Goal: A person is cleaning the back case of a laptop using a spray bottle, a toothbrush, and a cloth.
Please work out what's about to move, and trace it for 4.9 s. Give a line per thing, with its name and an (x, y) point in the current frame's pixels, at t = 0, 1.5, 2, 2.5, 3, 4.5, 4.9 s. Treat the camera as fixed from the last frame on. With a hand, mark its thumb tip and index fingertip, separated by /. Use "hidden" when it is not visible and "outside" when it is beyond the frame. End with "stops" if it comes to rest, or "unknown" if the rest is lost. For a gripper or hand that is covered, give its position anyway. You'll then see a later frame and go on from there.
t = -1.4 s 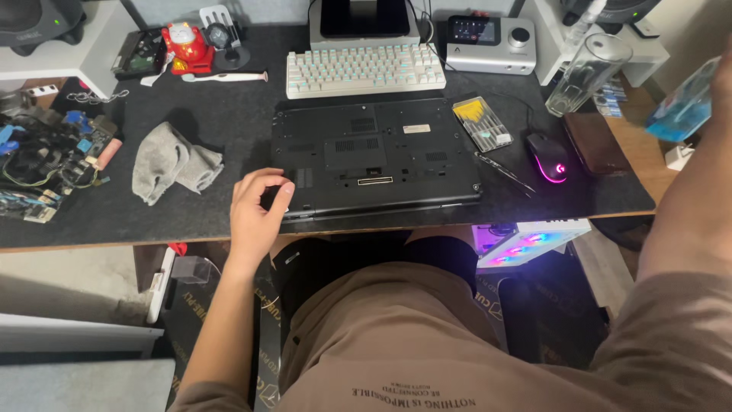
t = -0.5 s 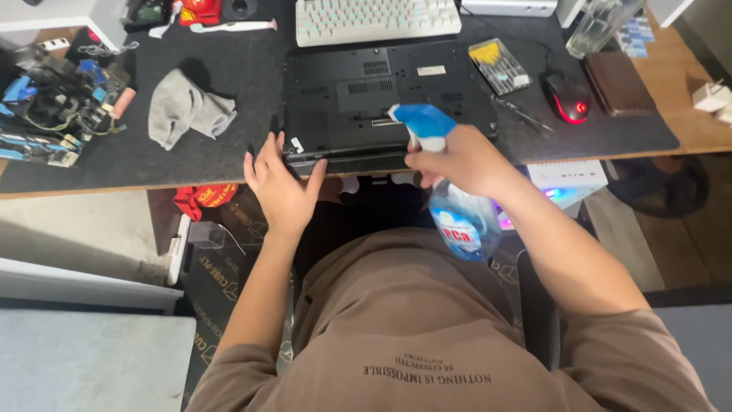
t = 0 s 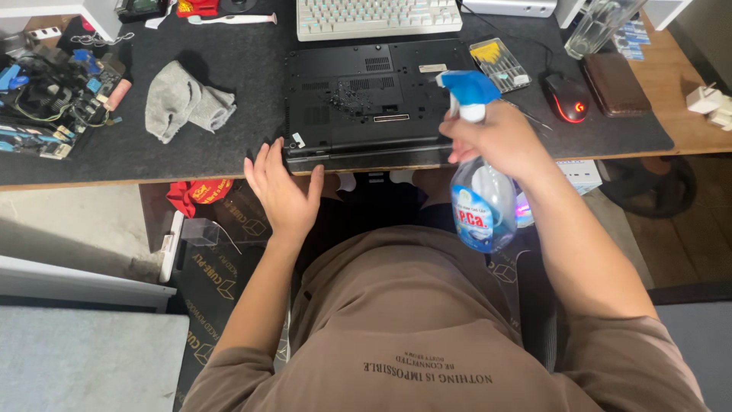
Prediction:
blue spray bottle: (480, 177) (530, 167) (481, 162) (610, 126) (704, 100) (692, 102) (692, 102)
left hand: (325, 171)/(282, 147) (324, 172)/(284, 149) (320, 176)/(286, 151) (285, 170)/(276, 153) (231, 126)/(173, 97) (336, 151)/(285, 124) (302, 122)/(271, 112)
right hand: (439, 131)/(450, 151) (490, 120)/(501, 124) (439, 117)/(441, 116) unknown

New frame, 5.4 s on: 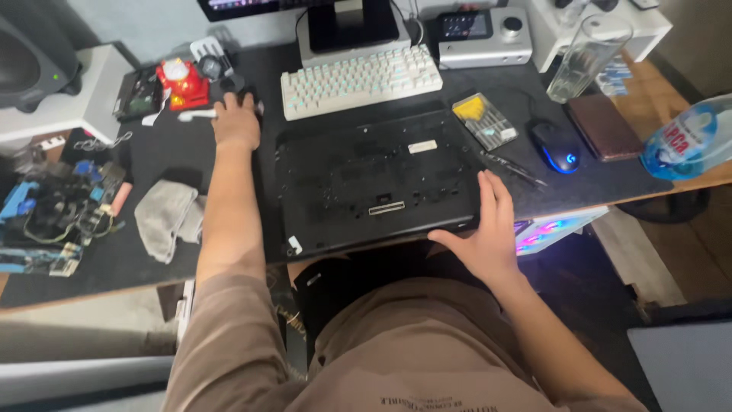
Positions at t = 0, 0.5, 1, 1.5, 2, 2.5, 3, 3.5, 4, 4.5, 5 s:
white and pink toothbrush: (213, 112) (329, 171) (464, 205) (413, 202) (369, 184) (319, 193) (413, 172) (408, 187) (443, 174) stops
black LED computer mouse: (555, 147) (555, 147) (555, 147) (555, 147) (555, 147) (555, 147) (555, 147) (555, 147) (538, 145) (534, 151) (545, 165)
left hand: (259, 121)/(254, 101) (360, 192)/(356, 199) (364, 315)/(360, 302) (322, 283)/(288, 266) (322, 284)/(287, 265) (319, 290)/(287, 268) (316, 291)/(287, 267) (317, 284)/(282, 266) stops
right hand: (435, 241)/(485, 182) (474, 225)/(437, 217) (487, 245)/(489, 214) (428, 220)/(423, 202) (376, 217)/(387, 216) (355, 179)/(324, 168) (429, 174)/(420, 163) (421, 184)/(416, 173) (519, 151)/(549, 116) (514, 149)/(523, 128) (515, 184)/(524, 179)

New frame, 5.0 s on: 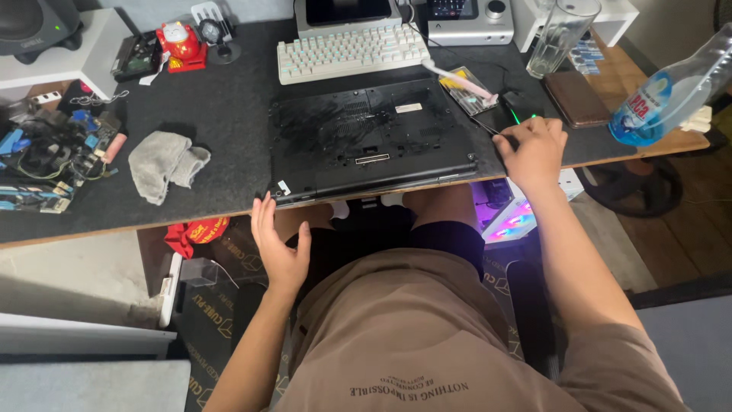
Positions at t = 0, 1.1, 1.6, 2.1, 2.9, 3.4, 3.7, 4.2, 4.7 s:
white and pink toothbrush: (461, 81) (473, 58) (469, 52) (412, 98) (235, 145) (235, 144) (236, 143) (270, 178) (423, 174)
metal tweezers: (489, 129) (207, 119) (226, 132) (228, 144) stops
black LED computer mouse: (518, 109) (518, 109) (518, 109) (518, 109) (520, 109) (527, 107) (517, 107) (531, 123) (531, 123)
left hand: (308, 229)/(276, 206) (216, 131)/(203, 120) (225, 145)/(222, 132) (274, 150)/(270, 146) (247, 151)/(279, 177) (243, 151)/(274, 173) (246, 148)/(277, 172) (305, 175)/(330, 185) (337, 207)/(337, 184)
right hand: (496, 145)/(505, 140) (491, 71)/(501, 64) (490, 66)/(498, 61) (421, 121)/(423, 114) (499, 118)/(527, 90) (512, 111)/(531, 89) (504, 117)/(520, 98) (493, 109)/(484, 107) (443, 206)/(432, 182)

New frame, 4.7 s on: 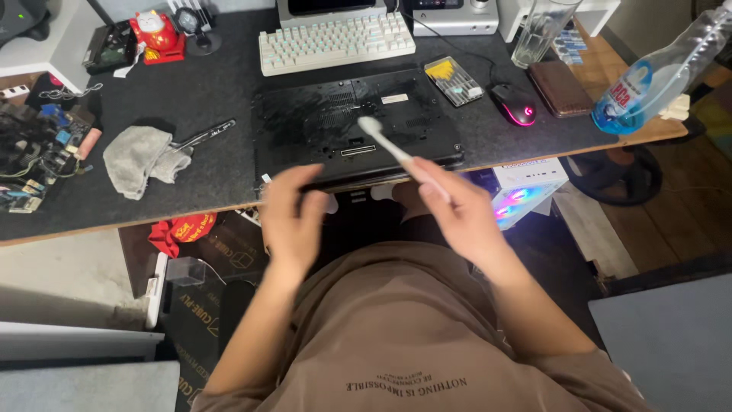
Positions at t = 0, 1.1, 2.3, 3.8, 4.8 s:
black laptop: (356, 130) (364, 143) (366, 142) (358, 146) (355, 137)
white and pink toothbrush: (406, 160) (441, 162) (396, 174) (460, 147) (459, 190)
left hand: (318, 196)/(318, 172) (318, 217)/(264, 185) (318, 217)/(265, 185) (349, 248)/(302, 214) (307, 170)/(246, 139)
right hand: (426, 193)/(415, 168) (458, 190)/(438, 178) (407, 182)/(410, 190) (481, 144)/(475, 150) (491, 189)/(485, 190)

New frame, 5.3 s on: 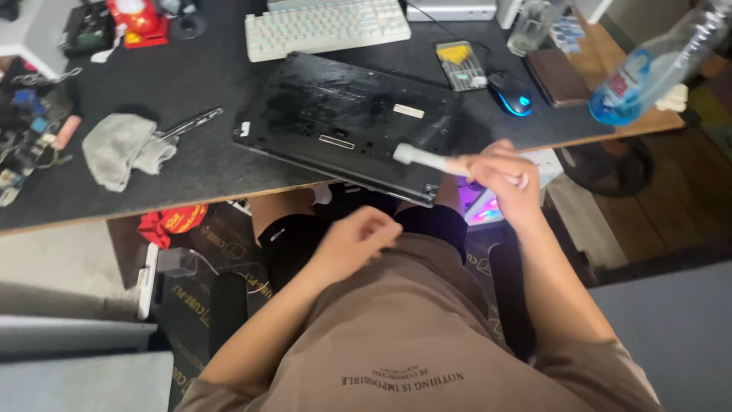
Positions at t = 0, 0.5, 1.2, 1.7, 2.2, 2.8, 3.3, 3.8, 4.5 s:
black laptop: (349, 124) (354, 122) (351, 131) (355, 132) (354, 138) (316, 155) (314, 149) (316, 143) (326, 139)
white and pink toothbrush: (455, 167) (426, 136) (418, 134) (397, 129) (412, 130) (437, 106) (448, 108) (411, 172) (418, 206)
left hand: (397, 228)/(395, 228) (414, 187)/(412, 200) (381, 223)/(389, 226) (405, 239)/(415, 230) (361, 237)/(376, 252) (278, 229)/(305, 234) (277, 224)/(310, 236) (286, 221)/(312, 238) (283, 211)/(319, 234)
right hand: (479, 166)/(473, 164) (450, 133)/(449, 127) (430, 141)/(428, 136) (415, 130)/(414, 121) (427, 125)/(422, 124) (447, 110)/(443, 112) (448, 124)/(445, 120) (433, 175)/(423, 175) (438, 197)/(429, 194)

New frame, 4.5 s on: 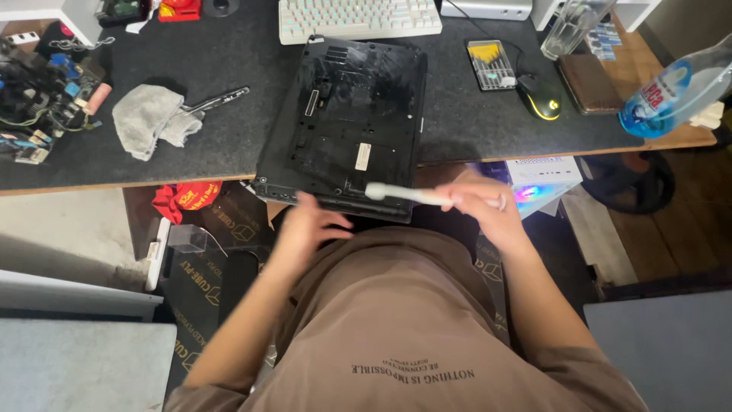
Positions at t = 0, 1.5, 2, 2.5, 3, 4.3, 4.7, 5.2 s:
black laptop: (345, 126) (358, 118) (357, 116) (358, 118) (375, 119) (379, 125) stops
white and pink toothbrush: (435, 198) (476, 190) (429, 146) (425, 117) (421, 102) (473, 169) (417, 148) (319, 137)
left hand: (298, 196)/(331, 221) (401, 208)/(408, 223) (345, 174)/(372, 194) (352, 182)/(379, 200) (411, 199)/(418, 206) (361, 209)/(314, 206) (356, 219)/(316, 209) (356, 238)/(328, 215)
right hand: (456, 191)/(447, 187) (501, 202)/(490, 200) (442, 162)/(438, 157) (438, 127)/(431, 126) (439, 105)/(437, 92) (511, 183)/(499, 194) (420, 178)/(414, 179) (324, 154)/(321, 152)

